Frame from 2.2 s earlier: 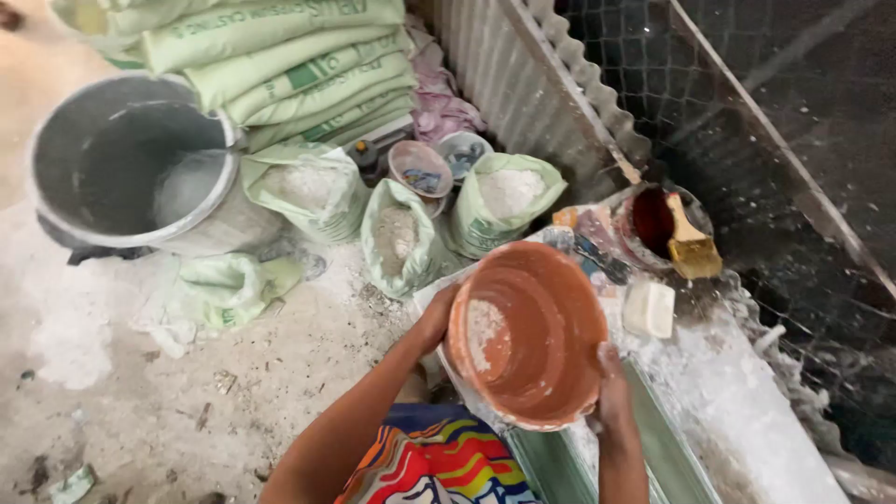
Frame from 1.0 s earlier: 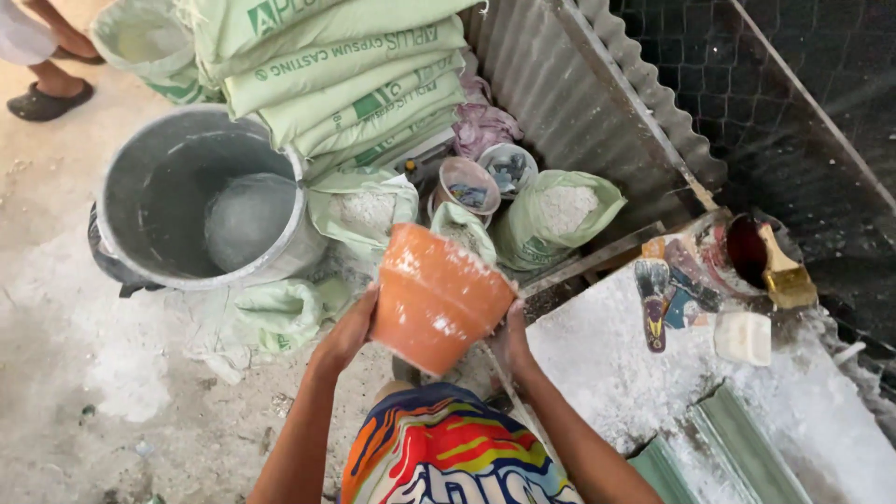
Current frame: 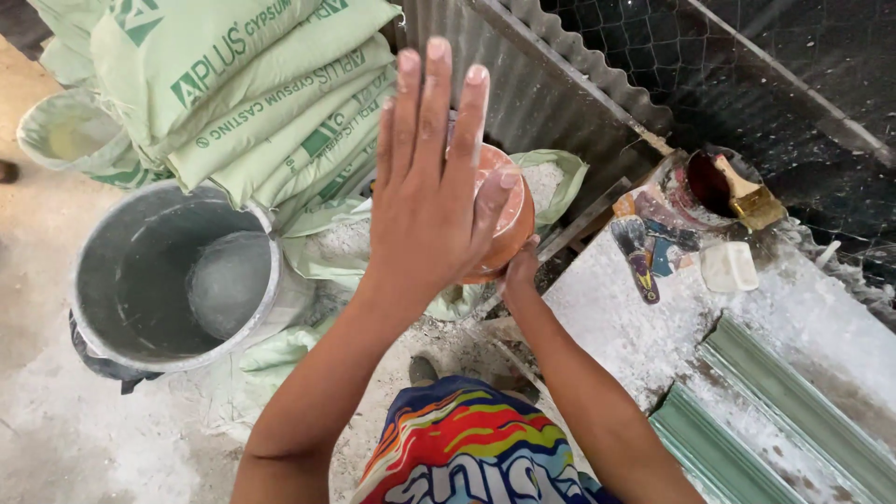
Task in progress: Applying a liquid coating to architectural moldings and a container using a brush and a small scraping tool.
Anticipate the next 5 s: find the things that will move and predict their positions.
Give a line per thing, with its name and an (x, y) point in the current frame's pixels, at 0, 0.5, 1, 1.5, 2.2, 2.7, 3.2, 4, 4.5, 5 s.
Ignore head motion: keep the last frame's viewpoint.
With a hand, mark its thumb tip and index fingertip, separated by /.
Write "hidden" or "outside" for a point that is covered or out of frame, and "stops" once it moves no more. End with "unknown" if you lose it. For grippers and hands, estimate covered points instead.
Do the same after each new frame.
orange plastic bucket: (501, 217) (510, 237) (504, 238) (493, 240) (479, 248) (456, 271) (471, 279) (631, 377) (677, 413) (633, 377)
scraper with purple and yellow handle: (637, 258) (637, 258) (637, 258) (637, 258) (637, 258) (637, 258) (637, 258) (637, 258) (629, 268) (669, 252)
left hand: (505, 180)/(476, 87) (532, 158)/(501, 78) (520, 199)/(496, 137) (511, 246)/(487, 201) (463, 263)/(442, 227) (383, 275)/(413, 266) (411, 289)/(416, 273) (556, 295)/(553, 283) (607, 302)/(604, 285) (596, 245)/(603, 247)
right hand: (536, 237)/(517, 225) (543, 244)/(523, 237) (546, 254)/(525, 248) (549, 264)/(530, 255) (554, 254)/(533, 250) (549, 240)/(542, 254) (549, 285)/(537, 257) (703, 425)/(709, 390) (745, 471)/(755, 436) (713, 405)/(709, 366)

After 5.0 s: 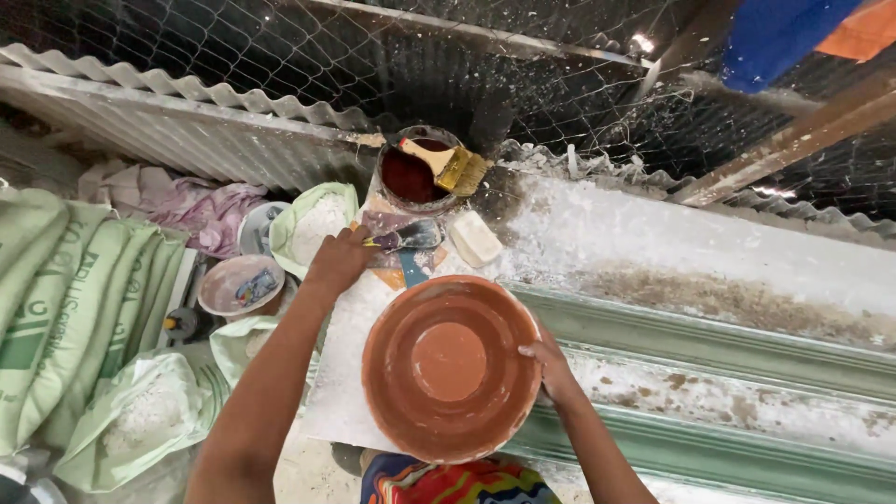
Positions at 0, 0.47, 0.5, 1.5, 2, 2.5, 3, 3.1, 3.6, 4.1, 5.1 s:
orange plastic bucket: (451, 368) (431, 372) (431, 372) (425, 371) (425, 376) (426, 370) (429, 371) (430, 371) (438, 351) (416, 350) (358, 362)
wide paintbrush with wooden handle: (445, 164) (445, 164) (445, 164) (423, 140) (428, 161) (425, 153) (419, 152) (426, 130) (368, 162) (243, 333) (365, 344)
scraper with purple and yellow handle: (403, 238) (417, 223) stops
left hand: (365, 259)/(375, 254) (422, 184)/(412, 177) (425, 176)/(413, 172) (434, 160)/(418, 158) (432, 174)/(417, 165) (430, 167)/(429, 154) (429, 171)/(432, 151) (434, 150)/(435, 130) (361, 159)/(336, 141) (242, 317)/(270, 284) (363, 335)/(361, 328)
right hand: (524, 347)/(514, 305) (499, 337)/(489, 301) (498, 337)/(487, 300) (491, 334)/(478, 302) (492, 334)/(484, 304) (495, 332)/(486, 306) (497, 327)/(486, 303) (498, 329)/(484, 310) (501, 313)/(489, 297) (482, 351)/(482, 322) (424, 401)/(419, 349)

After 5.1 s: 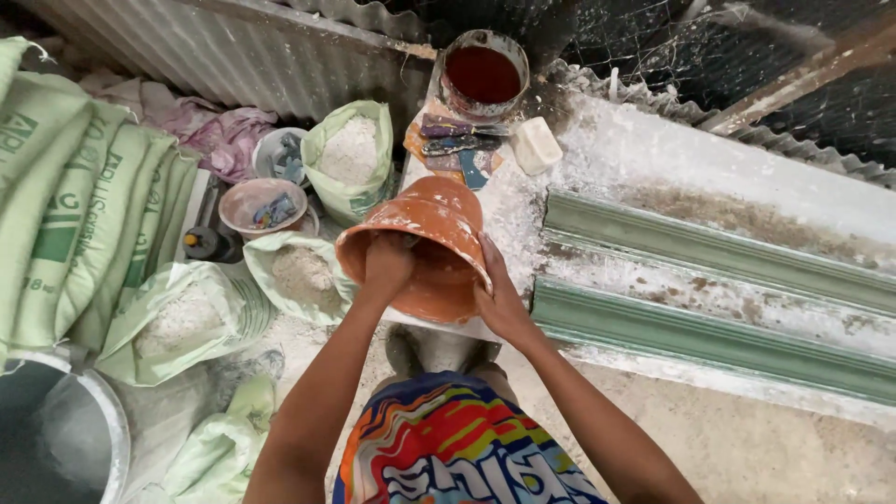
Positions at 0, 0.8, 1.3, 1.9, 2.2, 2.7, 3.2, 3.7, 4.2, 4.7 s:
orange plastic bucket: (420, 246) (419, 247) (415, 245) (415, 244) (410, 241) (412, 243) (413, 241) (407, 239) (404, 238) (397, 239)
wide paintbrush with wooden handle: (412, 244) (425, 256) (420, 267) (377, 269) (420, 292) (416, 296) (402, 260) (404, 252) (422, 287) (415, 304)
left hand: (402, 243)/(399, 238) (431, 258)/(429, 247) (430, 273)/(421, 271) (400, 268)/(397, 261) (432, 288)/(425, 275) (432, 291)/(423, 281) (400, 245)/(396, 245) (406, 254)/(401, 248) (434, 287)/(421, 266) (424, 294)/(418, 271)
right hand: (480, 286)/(481, 235) (481, 292)/(484, 238) (475, 290)/(480, 238) (474, 295)/(483, 243) (471, 291)/(481, 242) (466, 295)/(485, 246) (472, 296)/(483, 240) (467, 292)/(480, 239) (463, 289)/(479, 241) (456, 299)/(472, 246)

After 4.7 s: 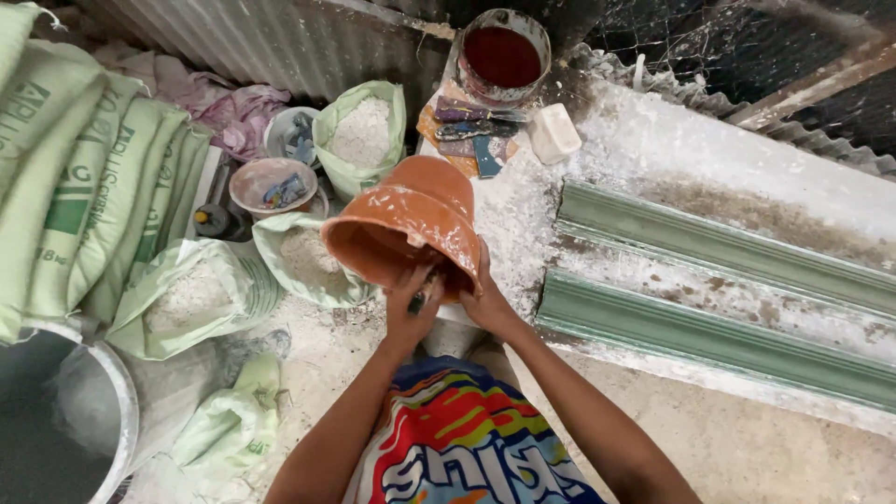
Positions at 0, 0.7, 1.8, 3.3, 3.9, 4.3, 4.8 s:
wide paintbrush with wooden handle: (421, 294) (428, 252) (373, 268) (405, 248) (382, 273) (404, 259) (409, 264)
left hand: (432, 284)/(427, 261) (447, 253)/(441, 243) (388, 254)/(385, 231) (422, 255)/(419, 257) (386, 261)/(382, 240) (421, 263)/(415, 247) (423, 280)/(432, 266)
right hand: (463, 292)/(483, 238) (481, 287)/(496, 226) (461, 293)/(489, 243) (476, 285)/(494, 231) (461, 288)/(479, 234) (479, 274)/(491, 208) (484, 290)/(492, 229)

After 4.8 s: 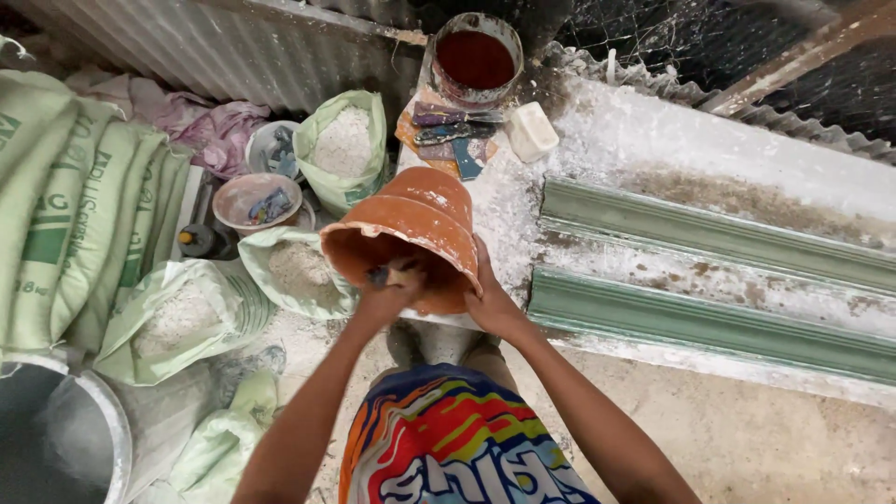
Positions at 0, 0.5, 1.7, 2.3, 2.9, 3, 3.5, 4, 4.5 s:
orange plastic bucket: (406, 238) (402, 242) (396, 239) (401, 244) (413, 250) (421, 264) (421, 270) (418, 278) (409, 271)
wide paintbrush with wooden handle: (396, 273) (393, 278) (408, 272) (410, 298) (427, 289) (430, 277) (464, 271) (447, 278) (432, 285)
left hand: (411, 288)/(419, 274) (404, 289)/(403, 274) (412, 270)/(408, 250) (444, 290)/(436, 279) (460, 292)/(451, 277) (466, 277)/(462, 259) (464, 270)/(465, 252) (441, 270)/(436, 261) (425, 284)/(430, 278)
right hand: (472, 294)/(476, 233) (465, 299)/(474, 242) (459, 293)/(463, 231) (470, 294)/(474, 238) (475, 300)/(488, 245) (480, 274)/(492, 232) (453, 226)/(435, 200) (438, 224)/(419, 202) (426, 198)/(417, 187)

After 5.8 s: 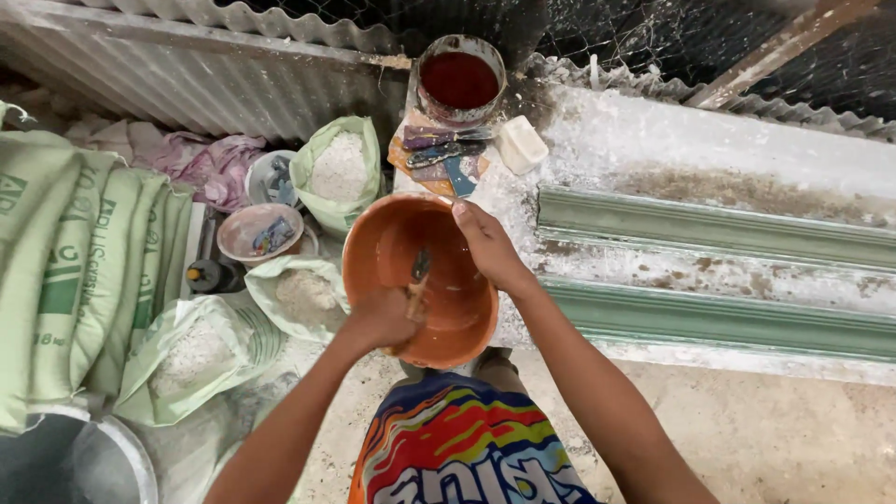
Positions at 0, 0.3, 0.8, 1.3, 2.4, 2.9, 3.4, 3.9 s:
orange plastic bucket: (420, 280) (428, 287) (477, 269) (481, 277) (462, 284) (464, 269) (488, 255) (653, 95)
wide paintbrush with wooden handle: (417, 284) (434, 262) (364, 198) (464, 95) (469, 85) stops
left hand: (424, 310)/(415, 312) (450, 256)/(454, 250) (372, 188)/(376, 182) (462, 93)/(461, 94) (408, 150)/(402, 153) (401, 214)/(402, 215) (377, 197)/(396, 196) (491, 180)/(486, 176)
right hand: (458, 213)/(443, 208) (464, 218)/(448, 214) (549, 225)/(523, 208) (534, 252)/(520, 236) (526, 259)/(522, 242) (519, 256)/(510, 227) (551, 253)/(540, 235) (682, 137)/(665, 130)

